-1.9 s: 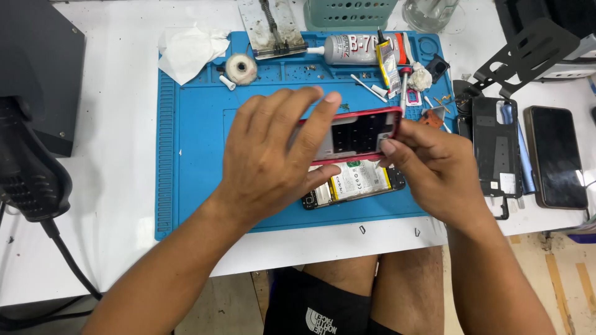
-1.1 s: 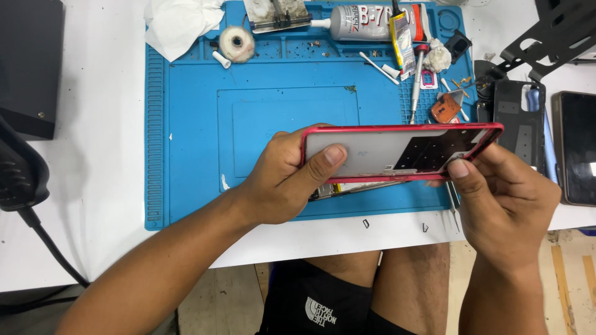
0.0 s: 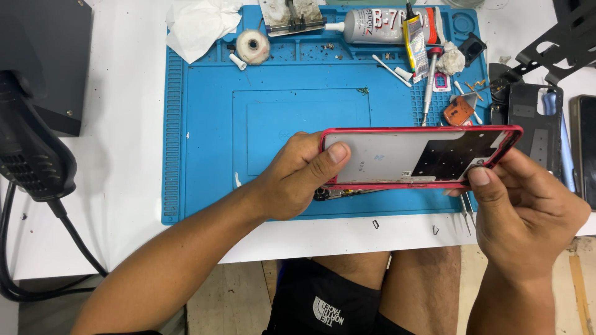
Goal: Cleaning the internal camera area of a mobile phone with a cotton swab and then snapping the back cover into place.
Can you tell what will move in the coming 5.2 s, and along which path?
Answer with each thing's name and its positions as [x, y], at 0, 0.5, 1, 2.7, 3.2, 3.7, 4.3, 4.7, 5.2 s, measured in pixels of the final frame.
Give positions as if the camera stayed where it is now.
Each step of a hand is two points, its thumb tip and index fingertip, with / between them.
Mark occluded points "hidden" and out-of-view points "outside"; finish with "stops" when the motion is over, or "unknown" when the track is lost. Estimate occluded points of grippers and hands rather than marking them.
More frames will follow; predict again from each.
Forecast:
red phone back cover: [416, 157] [423, 156] [418, 161] [383, 145] [382, 141] [376, 138] [383, 161] stops
white cotton swab: [392, 71] [392, 71] [392, 71] [392, 71] [392, 71] [392, 71] [392, 71] [384, 61] [383, 61]
left hand: [344, 149]/[369, 166] [335, 139]/[375, 163] [334, 147]/[328, 186] [345, 141]/[363, 134] [344, 140]/[361, 138] [343, 142]/[358, 133] [351, 168]/[344, 184] [353, 167]/[340, 190] [352, 167]/[340, 188]
right hand: [481, 171]/[496, 139] [488, 169]/[509, 140] [487, 171]/[508, 138] outside unknown

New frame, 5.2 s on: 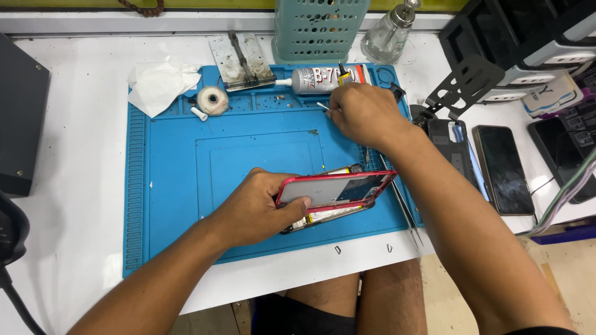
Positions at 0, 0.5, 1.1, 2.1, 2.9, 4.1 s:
red phone back cover: [332, 191] [329, 189] [329, 190] [327, 189] [324, 188] [312, 188]
white cotton swab: [327, 108] [356, 85] outside outside outside [383, 204]
left hand: [309, 199]/[300, 219] [305, 198]/[297, 213] [303, 200]/[306, 209] [301, 198]/[307, 207] [297, 199]/[288, 213] [292, 198]/[308, 185]
right hand: [339, 107]/[338, 107] [358, 76]/[354, 81] outside outside outside/[458, 3] [384, 209]/[389, 207]

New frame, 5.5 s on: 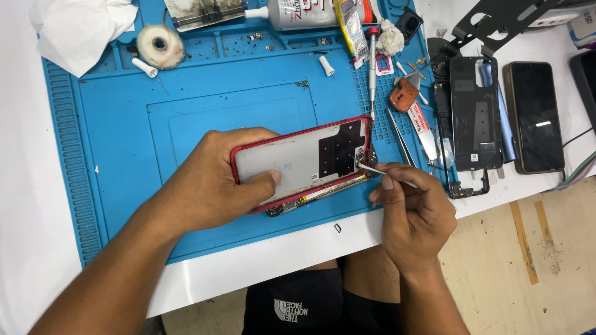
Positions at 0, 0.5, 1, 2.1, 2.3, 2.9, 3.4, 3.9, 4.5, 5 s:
white cotton swab: [387, 176] [386, 175] [386, 175] [400, 173] [396, 174] [384, 174] [383, 176] [394, 176] [386, 176] [387, 176]
left hand: [274, 178]/[294, 165] [272, 176]/[292, 158] [273, 176]/[291, 163] [283, 158]/[286, 142] [284, 153]/[291, 140] [280, 153]/[289, 123] stops

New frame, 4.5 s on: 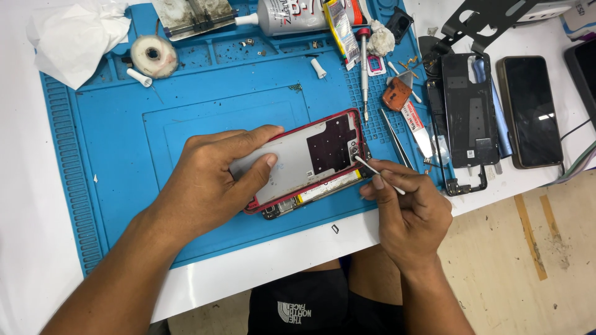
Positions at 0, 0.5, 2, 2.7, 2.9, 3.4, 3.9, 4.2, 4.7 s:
white cotton swab: [380, 175] [381, 174] [378, 173] [398, 164] [382, 161] [376, 157] stops
right hand: [379, 178]/[386, 182] [381, 176]/[388, 183] [385, 176]/[381, 167] [405, 169]/[410, 154] [389, 162]/[397, 145] [374, 159]/[386, 152] [371, 154]/[381, 147] stops

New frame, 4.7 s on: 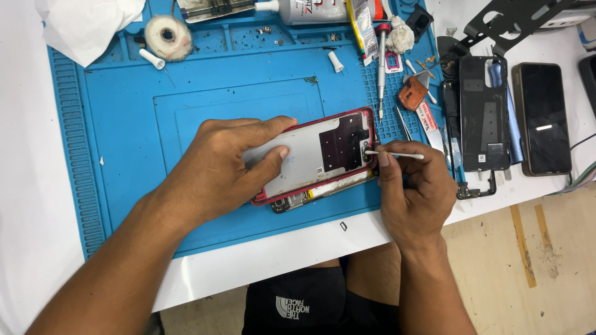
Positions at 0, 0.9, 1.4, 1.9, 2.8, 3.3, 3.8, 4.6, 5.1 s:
right hand: [386, 153]/[396, 147] [385, 158]/[394, 153] [385, 158]/[391, 155] [387, 159]/[391, 157] [386, 159]/[391, 156] [393, 160]/[400, 159] [385, 160]/[390, 158] stops

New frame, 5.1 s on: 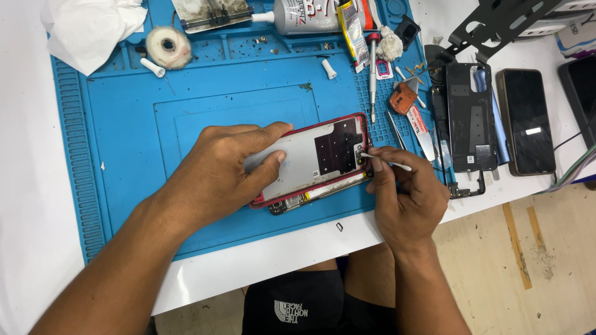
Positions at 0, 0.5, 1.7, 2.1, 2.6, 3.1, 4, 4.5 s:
left hand: [281, 157]/[291, 126] [282, 156]/[291, 125] [289, 167]/[291, 123] [288, 165]/[291, 122] stops

